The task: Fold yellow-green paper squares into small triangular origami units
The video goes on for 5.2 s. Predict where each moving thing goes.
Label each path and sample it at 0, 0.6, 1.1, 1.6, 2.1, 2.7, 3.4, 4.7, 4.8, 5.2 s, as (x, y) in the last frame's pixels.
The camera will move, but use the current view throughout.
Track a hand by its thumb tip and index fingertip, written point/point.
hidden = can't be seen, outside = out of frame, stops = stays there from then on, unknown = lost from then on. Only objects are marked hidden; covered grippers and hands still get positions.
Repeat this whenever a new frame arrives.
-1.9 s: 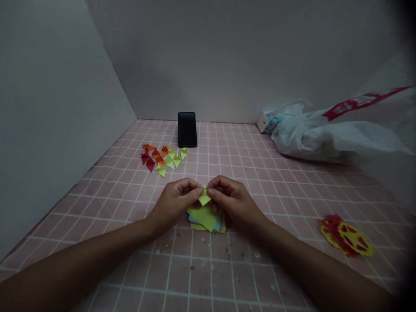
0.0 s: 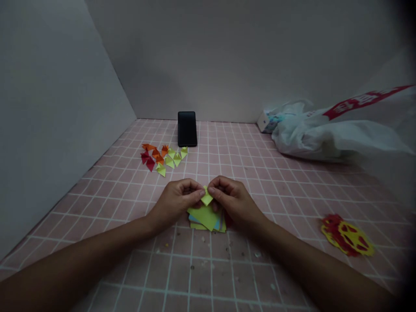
small folded yellow-green paper: (207, 198) (207, 199) (206, 201) (207, 199) (200, 191) (201, 193) (202, 193) (204, 190) stops

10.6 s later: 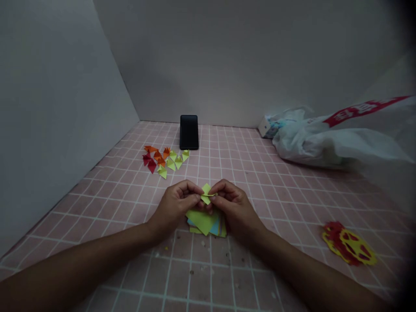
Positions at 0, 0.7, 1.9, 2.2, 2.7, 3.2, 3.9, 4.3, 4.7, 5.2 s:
left hand: (205, 197)/(202, 194) (205, 194)/(199, 189) (206, 192)/(204, 194) (206, 190)/(202, 196) (211, 199)/(206, 194) (208, 199)/(205, 193) (203, 196)/(205, 199) (205, 195)/(203, 197) (202, 189)/(205, 194) (205, 198)/(209, 197)
right hand: (209, 200)/(211, 195) (208, 194)/(210, 188) (206, 194)/(210, 195) (206, 194)/(209, 195) (210, 192)/(210, 199) (210, 194)/(210, 199) (207, 197)/(210, 201) (206, 196)/(210, 200) (210, 190)/(213, 197) (210, 190)/(214, 197)

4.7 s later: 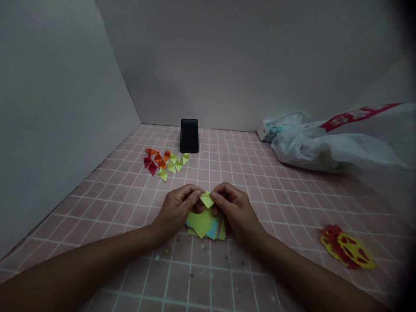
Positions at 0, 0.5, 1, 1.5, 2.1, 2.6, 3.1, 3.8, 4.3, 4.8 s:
left hand: (202, 191)/(205, 197) (205, 201)/(209, 200) (208, 197)/(204, 196) (210, 200)/(205, 201) (208, 202)/(207, 201) (206, 201)/(207, 201) (207, 196)/(204, 201) stops
right hand: (210, 193)/(213, 199) (209, 192)/(213, 200) (209, 195)/(214, 198) (209, 199)/(212, 201) (211, 200)/(210, 203) (213, 202)/(210, 207) (212, 201)/(208, 202) (209, 198)/(212, 203) stops

